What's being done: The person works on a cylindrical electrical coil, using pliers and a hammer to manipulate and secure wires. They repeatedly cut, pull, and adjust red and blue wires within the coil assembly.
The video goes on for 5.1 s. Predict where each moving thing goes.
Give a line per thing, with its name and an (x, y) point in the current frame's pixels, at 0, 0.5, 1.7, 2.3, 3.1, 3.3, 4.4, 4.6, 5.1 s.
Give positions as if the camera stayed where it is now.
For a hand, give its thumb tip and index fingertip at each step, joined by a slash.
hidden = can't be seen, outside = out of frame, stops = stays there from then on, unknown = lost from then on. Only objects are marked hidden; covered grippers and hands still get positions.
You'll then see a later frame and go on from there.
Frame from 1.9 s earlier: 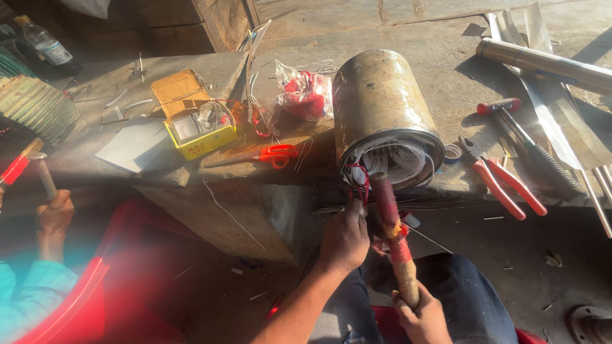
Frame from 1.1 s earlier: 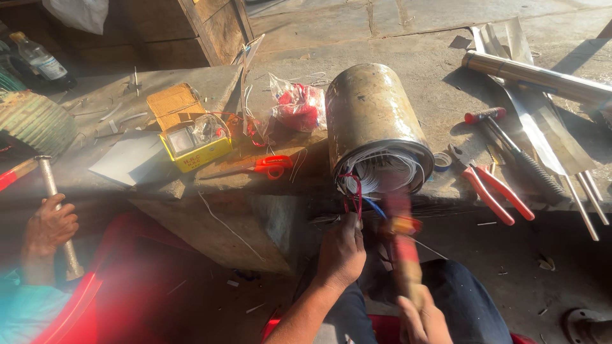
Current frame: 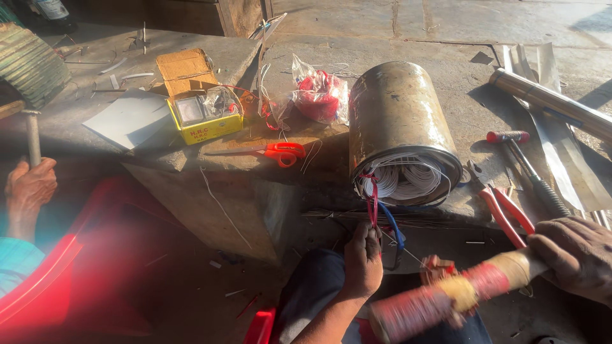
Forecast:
wooden mallet stick with red tape: (459, 291) (452, 287) (429, 261) (407, 236) (529, 162) (526, 181) stops
red binding ribbon: (372, 201) (375, 199) (365, 191) (371, 183) (367, 200) (368, 198) (375, 178) (373, 175) (367, 166)
left hand: (368, 220)/(375, 226) (377, 225)/(386, 227) (362, 222)/(364, 222) (370, 216)/(375, 204) (362, 228)/(370, 229) (362, 226)/(367, 229) (384, 206)/(395, 192) (376, 202)/(379, 195) (372, 199)/(370, 192)
right hand: (516, 250)/(520, 223) (515, 246)/(514, 222) (381, 298)/(390, 282) (402, 287)/(404, 279) (542, 218)/(563, 199) (448, 206)/(445, 200) (376, 202)/(369, 199) (377, 202)/(369, 200) (379, 200)/(374, 200)

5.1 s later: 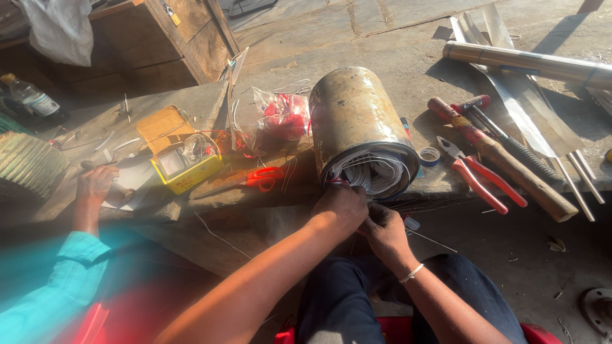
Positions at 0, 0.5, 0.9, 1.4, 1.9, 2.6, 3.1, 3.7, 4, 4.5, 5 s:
red binding ribbon: (338, 182) (345, 198) (342, 189) (345, 193) (338, 197) (341, 205) (329, 198) (335, 201) (325, 198) (327, 201) (330, 208)
left hand: (350, 212)/(347, 205) (332, 230)/(337, 224) (359, 207)/(355, 206) (347, 227)/(351, 221) (345, 216)/(343, 216) (313, 207)/(322, 213) (342, 217)/(341, 205) (342, 224)/(350, 212) (339, 218)/(340, 210) (341, 208)/(349, 225) (327, 210)/(328, 211)
right hand: (357, 212)/(354, 211) (350, 217)/(347, 210) (344, 231)/(343, 223) (350, 237)/(348, 231) (357, 214)/(358, 213) (363, 208)/(367, 204) (352, 215)/(354, 207) (354, 196)/(359, 179) (346, 218)/(340, 212) (349, 214)/(348, 205) (360, 211)/(357, 202)

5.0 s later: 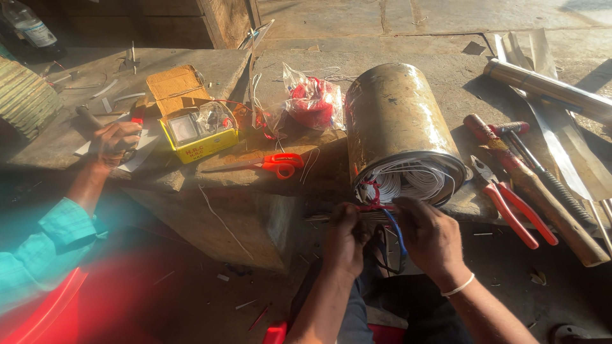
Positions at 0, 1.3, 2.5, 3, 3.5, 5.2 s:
orange-handled scissors: (265, 164) (265, 164) (324, 254) (355, 281) (386, 308) hidden
red binding ribbon: (375, 205) (379, 208) (385, 213) stops
left hand: (352, 206)/(353, 207) (334, 222)/(336, 215) (302, 273)/(296, 261) (319, 314)/(317, 297) (366, 317)/(365, 303) (222, 258)/(214, 245)
right hand: (395, 213)/(394, 203) (433, 264)/(439, 254) unknown

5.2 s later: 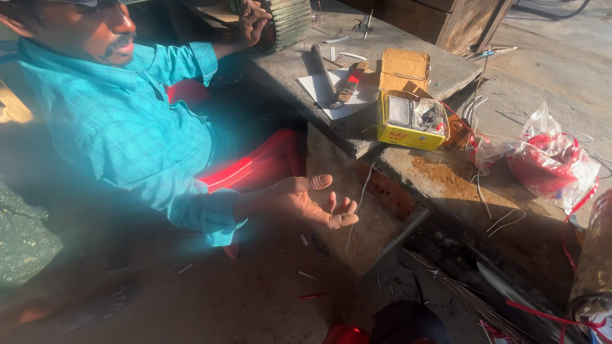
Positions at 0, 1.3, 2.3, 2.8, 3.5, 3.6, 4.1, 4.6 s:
red-handled pliers: outside outside (516, 257) (423, 182) (446, 202) stops
left hand: (351, 242)/(349, 226) outside (356, 106)/(360, 103) (317, 112)/(314, 113) outside outside outside outside/(543, 295)

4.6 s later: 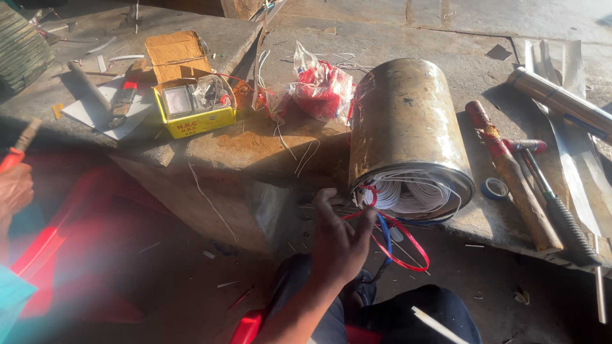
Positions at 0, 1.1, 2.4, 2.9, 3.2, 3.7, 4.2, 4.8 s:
orange-handled scissors: (451, 334) (467, 246) (546, 288) (485, 210) (496, 209) stops
red binding ribbon: (392, 231) (370, 226) (332, 202) (298, 198) (297, 169) (301, 149) (327, 135) (328, 125)
left hand: (374, 215)/(335, 195) (375, 226)/(376, 229) (321, 240)/(328, 243) (371, 217)/(334, 168) (393, 189)/(388, 151) (404, 177)/(409, 154) (427, 188)/(454, 163) (426, 188)/(457, 170)
right hand: (467, 339)/(472, 308) (490, 266)/(480, 258) (559, 308)/(538, 293) (480, 216)/(488, 209) (442, 216)/(469, 156) (429, 198)/(449, 157) (427, 210)/(467, 160) (442, 212)/(465, 160)

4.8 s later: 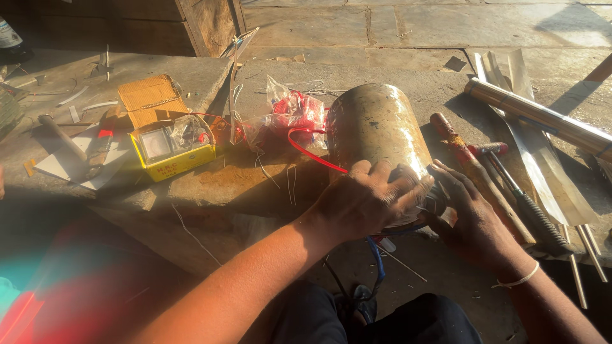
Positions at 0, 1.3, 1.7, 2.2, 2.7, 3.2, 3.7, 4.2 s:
red binding ribbon: (304, 152) (298, 191) (298, 191) (298, 191) (298, 191) (298, 191) (298, 191) (303, 234)
blue and black lead cable: (378, 261) (378, 261) (378, 261) (378, 261) (371, 243) (383, 231) (371, 242) (371, 242)
left hand: (404, 200)/(430, 180) (372, 210)/(329, 160) (365, 207)/(378, 152) (358, 209)/(342, 151) (358, 218)/(328, 164) (349, 214)/(321, 167) (334, 232)/(316, 211) (309, 285)/(314, 273)
right hand: (424, 220)/(436, 168) (396, 189)/(411, 157) (412, 199)/(441, 172) (364, 263)/(371, 248) (375, 255)/(380, 250) (381, 229)/(398, 224) (384, 258)/(406, 236) (315, 263)/(299, 244)

